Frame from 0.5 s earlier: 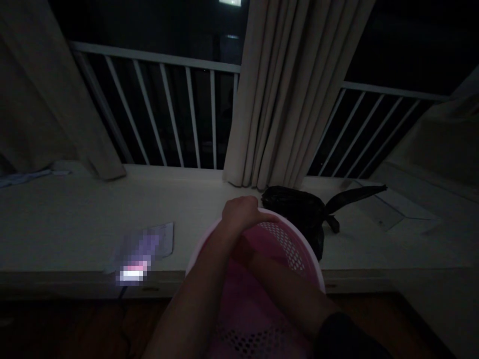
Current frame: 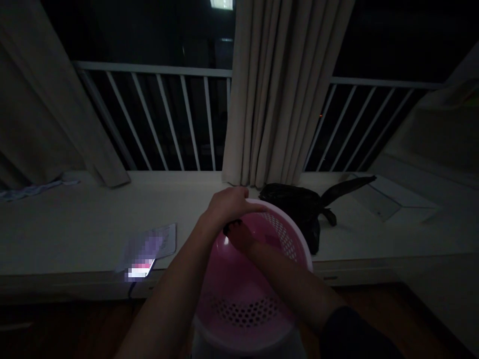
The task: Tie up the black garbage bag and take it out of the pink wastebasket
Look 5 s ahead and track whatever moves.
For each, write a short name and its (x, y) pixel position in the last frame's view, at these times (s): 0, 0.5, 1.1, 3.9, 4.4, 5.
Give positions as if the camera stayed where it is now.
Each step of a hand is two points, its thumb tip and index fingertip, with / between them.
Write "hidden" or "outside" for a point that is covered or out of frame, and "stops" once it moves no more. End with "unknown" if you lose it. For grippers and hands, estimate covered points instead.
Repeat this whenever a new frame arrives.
pink wastebasket: (251, 274) (253, 239) (258, 220) (253, 230) (247, 220) (243, 223)
small black wadded bundle: (231, 227) (235, 209) (245, 203) (231, 214) (236, 206) (235, 204)
left hand: (263, 208)/(246, 207) (257, 190)/(240, 193) (253, 184)/(244, 187) (229, 209)/(227, 212) (233, 178)/(235, 180) (225, 188)/(226, 192)
right hand: (229, 232)/(227, 231) (233, 217)/(228, 211) (239, 211)/(237, 203) (234, 223)/(229, 216) (239, 210)/(236, 208) (234, 197)/(233, 202)

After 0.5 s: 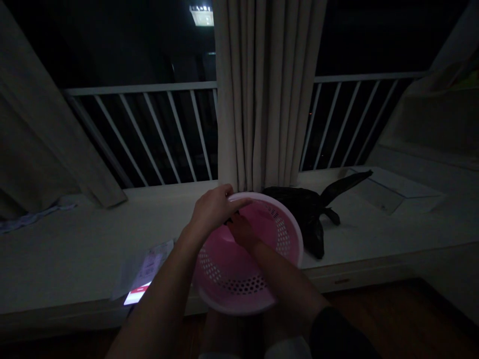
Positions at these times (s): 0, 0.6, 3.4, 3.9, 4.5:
pink wastebasket: (249, 253) (254, 231) (250, 242) (243, 231) (241, 234)
small black wadded bundle: (233, 218) (243, 211) (228, 225) (233, 216) (231, 215)
left hand: (248, 200)/(232, 204) (245, 193)/(237, 197) (223, 221)/(221, 225) (225, 189)/(227, 190) (219, 198)/(220, 203)
right hand: (231, 227)/(226, 222) (237, 220)/(235, 212) (232, 235)/(226, 228) (236, 220)/(233, 217) (229, 207)/(228, 212)

